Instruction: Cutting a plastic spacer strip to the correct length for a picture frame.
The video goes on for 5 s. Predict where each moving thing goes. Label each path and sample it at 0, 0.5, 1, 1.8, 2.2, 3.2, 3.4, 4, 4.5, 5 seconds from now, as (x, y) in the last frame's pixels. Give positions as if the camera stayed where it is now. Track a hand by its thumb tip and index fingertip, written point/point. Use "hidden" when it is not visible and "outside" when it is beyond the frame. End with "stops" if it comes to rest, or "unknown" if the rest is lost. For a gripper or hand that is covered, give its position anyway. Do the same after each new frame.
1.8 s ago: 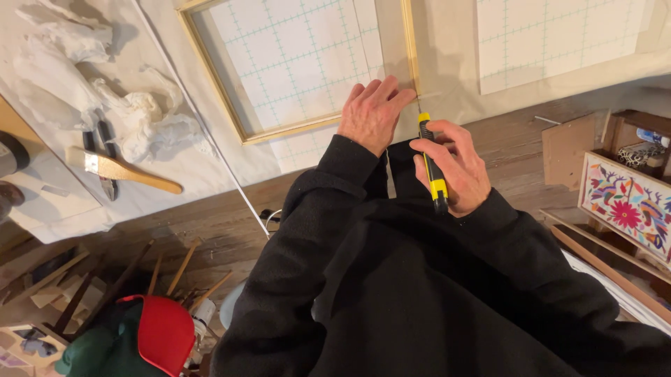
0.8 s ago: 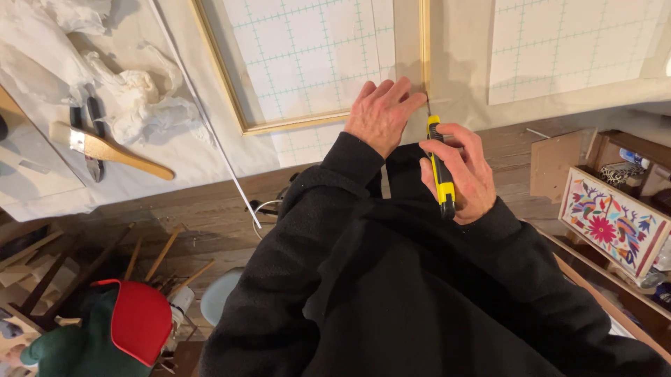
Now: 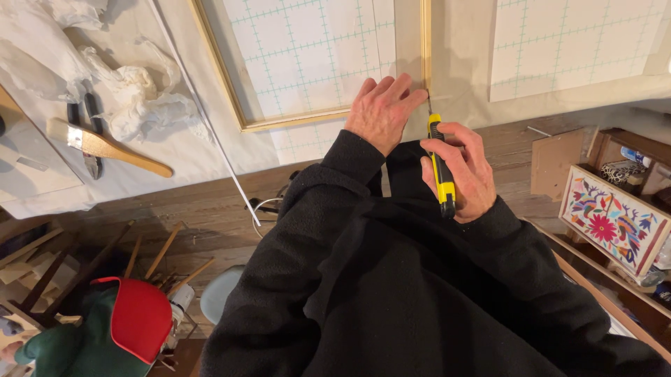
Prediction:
yellow and black utility knife: (440, 161) (441, 161) (548, 191) (404, 208) (390, 202) (386, 198) stops
thin white plastic spacer strip: (344, 110) (345, 110) (349, 113) (306, 188) (307, 183) stops
left hand: (403, 109)/(420, 96) (405, 108)/(415, 99) (414, 116)/(423, 108) (342, 176)/(346, 163) (342, 178)/(344, 163) (346, 180)/(349, 163) (346, 181)/(349, 163) (346, 181)/(348, 164) (346, 181)/(349, 163) (346, 178)/(353, 160)
right hand: (424, 161)/(427, 143) (430, 157)/(433, 143) (616, 271)/(563, 170) (403, 221)/(405, 191) (393, 217)/(390, 191) (388, 213)/(387, 185) stops

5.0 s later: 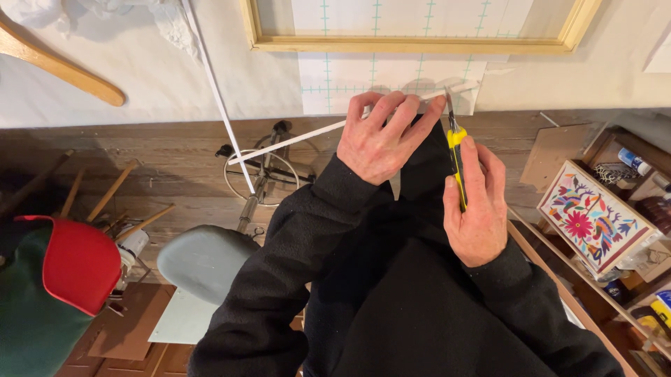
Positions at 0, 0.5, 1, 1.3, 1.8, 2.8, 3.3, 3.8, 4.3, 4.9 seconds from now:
yellow and black utility knife: (457, 158) (456, 159) (457, 152) (457, 147) (463, 132) (466, 124) (495, 64) (480, 96) (315, 247) (244, 270)
thin white plastic spacer strip: (356, 120) (357, 122) (358, 124) (358, 124) (361, 121) (360, 118) (344, 117) (356, 265) outside outside
left hand: (413, 122)/(439, 92) (415, 124)/(440, 92) (419, 126)/(440, 94) (419, 123)/(442, 94) (424, 113)/(450, 91) (427, 112)/(454, 86) (420, 88)/(417, 89) (430, 277)/(421, 283) outside (176, 371)/outside
right hand: (452, 180)/(468, 140) (452, 179)/(465, 139) (450, 177)/(469, 136) (452, 176)/(469, 134) (455, 167)/(475, 124) (458, 160)/(477, 118) (487, 85)/(517, 61) (446, 115)/(472, 96) (320, 234)/(307, 233) (257, 286)/(234, 262)

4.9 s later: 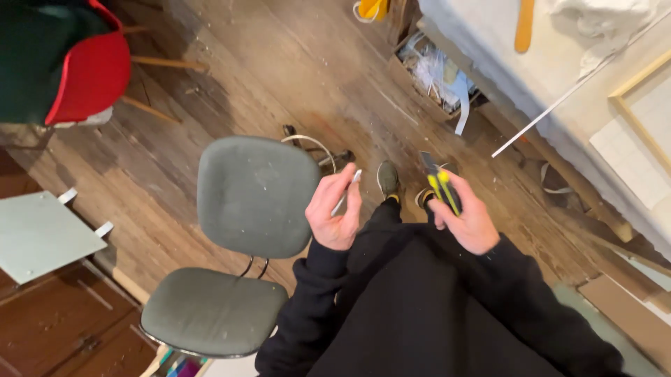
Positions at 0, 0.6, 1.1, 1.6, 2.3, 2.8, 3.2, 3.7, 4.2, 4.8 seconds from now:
yellow and black utility knife: (441, 185) (459, 190) (446, 196) (428, 194) hidden hidden hidden hidden hidden hidden
thin white plastic spacer strip: (341, 203) (357, 235) (362, 194) (367, 195) stops
left hand: (354, 182)/(350, 168) (385, 159)/(386, 140) (381, 166)/(384, 138) (384, 171)/(383, 143) (385, 172)/(385, 144) stops
right hand: (433, 203)/(435, 174) (438, 189)/(448, 154) (421, 178)/(410, 138) (421, 179)/(403, 145) (419, 178)/(401, 146) (423, 182)/(403, 144) (425, 183)/(405, 145) (425, 186)/(404, 148) (426, 186)/(408, 151) (426, 194)/(407, 155)

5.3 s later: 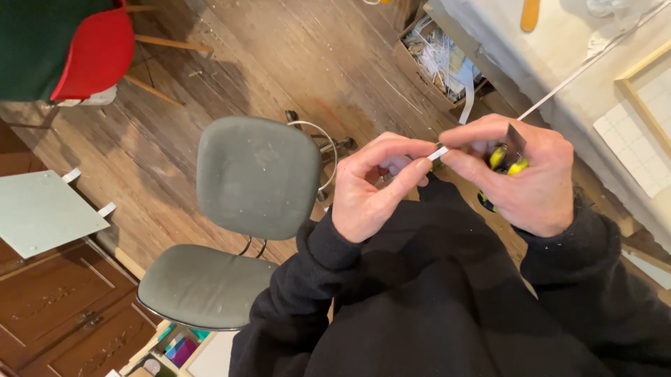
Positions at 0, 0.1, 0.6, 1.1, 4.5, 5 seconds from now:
yellow and black utility knife: (504, 162) (514, 167) (571, 177) (591, 173) hidden (616, 298)
thin white plastic spacer strip: (386, 182) (391, 185) (438, 153) (490, 126) (544, 296) (580, 215)
left hand: (422, 166)/(430, 148) (431, 170)/(437, 155) (495, 176)/(493, 157) (528, 157)/(528, 143) unknown
right hand: (449, 155)/(454, 138) (456, 159)/(461, 147) (502, 166)/(514, 158) (529, 163)/(545, 154) (604, 292)/(603, 297) (628, 280)/(623, 283)

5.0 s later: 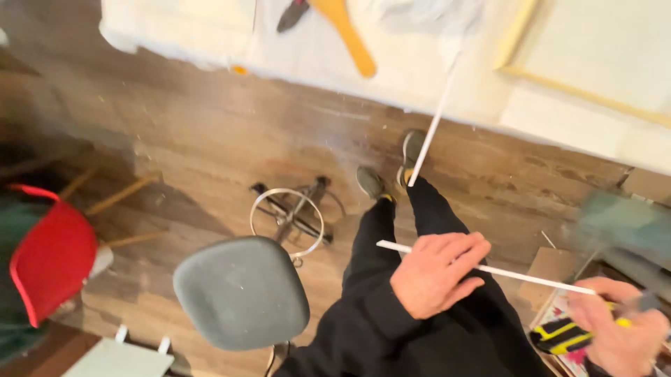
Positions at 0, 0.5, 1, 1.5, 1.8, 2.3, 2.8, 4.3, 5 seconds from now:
yellow and black utility knife: (582, 327) (668, 303) outside outside stops
thin white plastic spacer strip: (485, 268) (497, 286) (547, 265) (563, 256) (537, 197) (449, 180) (435, 186) (548, 117) (538, 120)
left hand: (477, 285)/(483, 252) (525, 284)/(546, 256) (565, 267)/(577, 259) (570, 261)/(605, 242) (561, 228)/(582, 204) (449, 178)/(440, 155) (429, 184)/(421, 159) (475, 140)/(495, 102) (470, 127)/(497, 92)
right hand: (590, 294)/(588, 298) outside outside outside/(670, 172) (608, 220)/(608, 197) (534, 256)/(544, 224) (550, 250)/(554, 236) (651, 175)/(655, 170) (639, 168)/(639, 160)

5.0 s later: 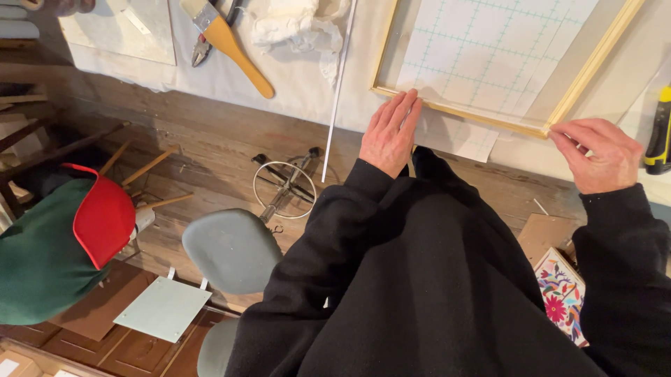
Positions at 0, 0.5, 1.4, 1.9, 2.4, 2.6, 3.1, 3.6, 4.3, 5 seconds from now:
left hand: (406, 125)/(417, 97) (408, 122)/(418, 98) (404, 115)/(422, 97) (403, 116)/(420, 98) (402, 117)/(417, 100) (403, 118)/(417, 101) (381, 106)/(388, 92) (414, 113)/(424, 107) (445, 131)/(459, 118) (447, 130)/(455, 124)
right hand: (558, 137)/(557, 130) (549, 141)/(552, 136) (551, 144)/(555, 135) (545, 147)/(545, 142) (545, 145)/(548, 142) (543, 141)/(547, 139) (539, 149)/(542, 145) stops

